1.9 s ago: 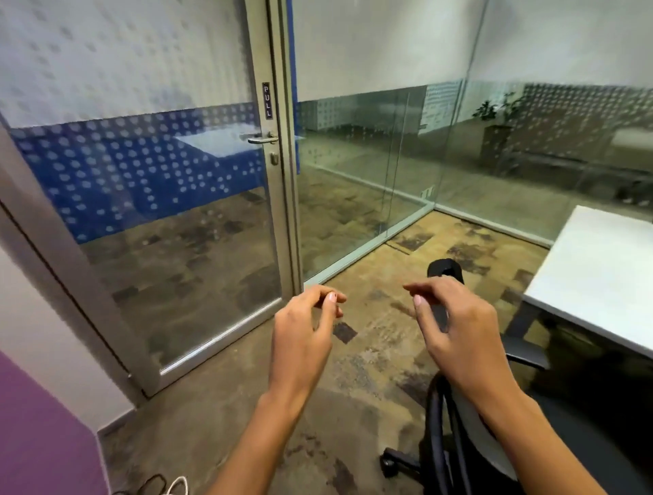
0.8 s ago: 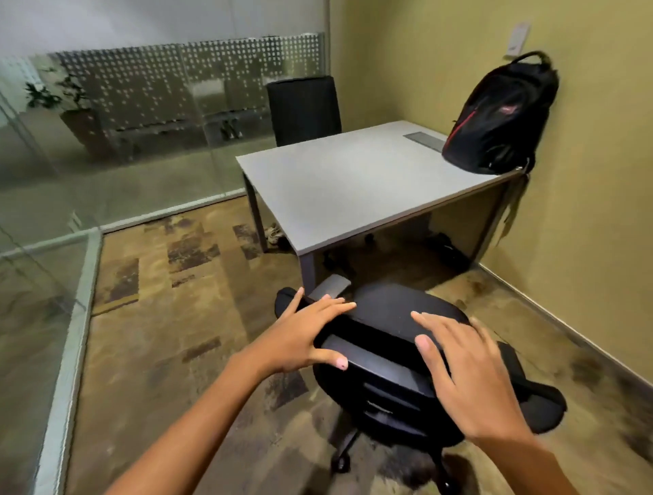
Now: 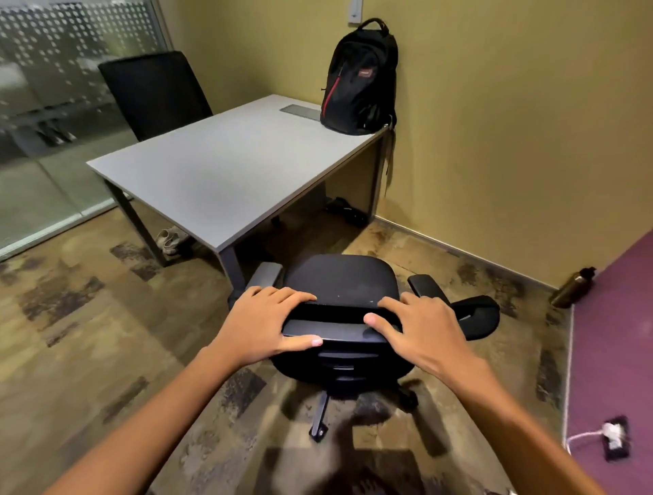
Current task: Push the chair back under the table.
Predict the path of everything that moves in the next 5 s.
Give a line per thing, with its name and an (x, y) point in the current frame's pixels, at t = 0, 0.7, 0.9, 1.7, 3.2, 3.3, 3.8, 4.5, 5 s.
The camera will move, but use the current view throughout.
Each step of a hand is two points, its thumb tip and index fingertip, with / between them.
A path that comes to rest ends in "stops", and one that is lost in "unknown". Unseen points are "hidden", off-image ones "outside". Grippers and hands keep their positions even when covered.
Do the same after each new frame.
black wheeled office chair: (342, 332) (350, 322) (357, 300) (388, 228) (402, 151) (401, 150) (396, 140) (390, 130) (389, 130)
left hand: (322, 336)/(317, 299) (336, 311)/(328, 277) (348, 279)/(337, 255) (399, 188)/(381, 181) (418, 118)/(393, 124) (417, 117)/(392, 122) (408, 110)/(383, 115) (391, 105)/(368, 110) (385, 106)/(361, 112)
right hand: (369, 311)/(378, 306) (383, 292)/(389, 280) (389, 266)/(392, 260) (420, 174)/(416, 181) (419, 107)/(408, 114) (419, 103)/(409, 111) (410, 94)/(399, 105) (395, 92)/(387, 102) (392, 92)/(385, 103)

